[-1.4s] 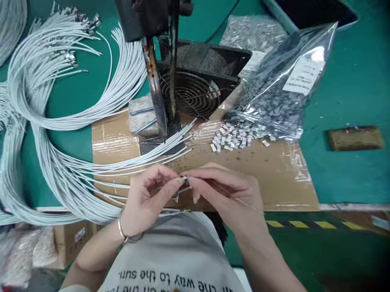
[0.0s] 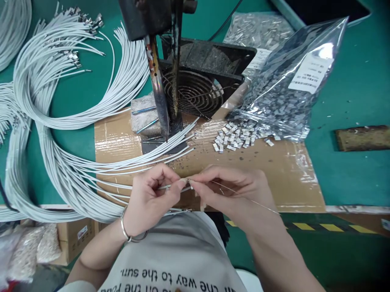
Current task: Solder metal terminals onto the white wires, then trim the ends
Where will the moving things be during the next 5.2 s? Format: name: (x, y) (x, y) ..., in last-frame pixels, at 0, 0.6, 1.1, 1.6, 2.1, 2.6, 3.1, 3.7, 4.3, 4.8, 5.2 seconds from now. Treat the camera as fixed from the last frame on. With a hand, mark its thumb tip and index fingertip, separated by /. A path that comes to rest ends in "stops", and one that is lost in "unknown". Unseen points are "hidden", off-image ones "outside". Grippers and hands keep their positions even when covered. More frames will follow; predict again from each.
white wire: (163, 187) (166, 189) (161, 166) (159, 180) (161, 184) (160, 187) (159, 181) stops
small metal terminal: (189, 184) (186, 181) (181, 171) (185, 171) (183, 174) (182, 172) (189, 176) (187, 176) (187, 176) (188, 175) (184, 173)
thin solder wire: (246, 197) (229, 196) (225, 197) (230, 194) (224, 194) (212, 216) (230, 195) (227, 199) (227, 198) (227, 196) (227, 191)
left hand: (183, 181)/(177, 189) (179, 178)/(178, 190) (178, 168)/(173, 175) (176, 167)/(175, 176) (179, 169)/(175, 177) (176, 168)/(174, 176) (177, 170)/(173, 176) (178, 167)/(174, 173) (177, 170)/(173, 178) stops
right hand: (189, 184)/(188, 187) (183, 178)/(186, 184) (185, 172)/(177, 171) (190, 171)/(186, 172) (185, 174)/(179, 172) (181, 180)/(175, 173) (192, 173)/(185, 173) (191, 176)/(184, 170) (190, 175)/(183, 172) (190, 174)/(185, 175) (186, 172)/(185, 175)

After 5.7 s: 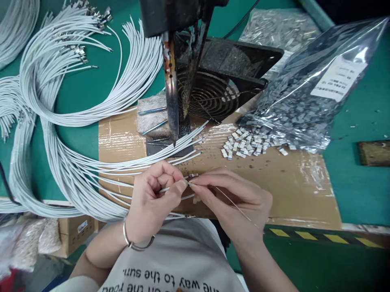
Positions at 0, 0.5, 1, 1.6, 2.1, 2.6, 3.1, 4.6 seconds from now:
white wire: (164, 190) (164, 190) (166, 189) (165, 189) (165, 188) (165, 185) (166, 184) (160, 171)
small metal terminal: (191, 183) (192, 184) (192, 182) (192, 183) (198, 180) (198, 174) (192, 176) (186, 161)
thin solder wire: (236, 207) (237, 207) (229, 223) (235, 209) (239, 203) (244, 199) (242, 201) (230, 189)
left hand: (185, 179)/(179, 188) (185, 178)/(180, 187) (189, 182)/(181, 186) (185, 178)/(180, 186) (184, 177)/(180, 184) (187, 178)/(183, 180) (186, 176)/(182, 181) (179, 163)/(176, 164)
right hand: (190, 182)/(192, 185) (196, 184)/(192, 184) (203, 186)/(192, 185) (195, 183)/(190, 184) (199, 178)/(196, 179) (200, 173)/(201, 173) (196, 173)/(194, 175) (218, 167)/(208, 148)

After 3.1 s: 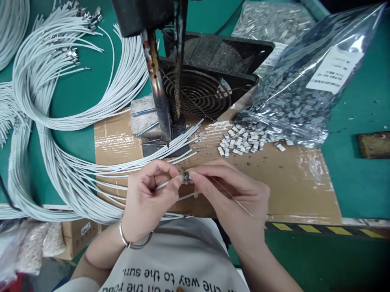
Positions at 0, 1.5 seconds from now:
white wire: (161, 186) (156, 173)
small metal terminal: (187, 177) (181, 162)
thin solder wire: (237, 201) (225, 189)
left hand: (182, 177)/(178, 182) (174, 163)/(171, 165)
right hand: (192, 173)/(189, 176) (213, 167)/(202, 148)

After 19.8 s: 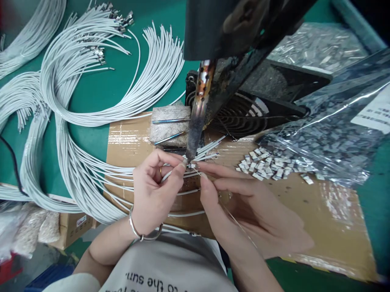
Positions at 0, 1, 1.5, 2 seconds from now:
white wire: (166, 176) (168, 165) stops
left hand: (193, 164)/(183, 171) (187, 161)/(179, 168) stops

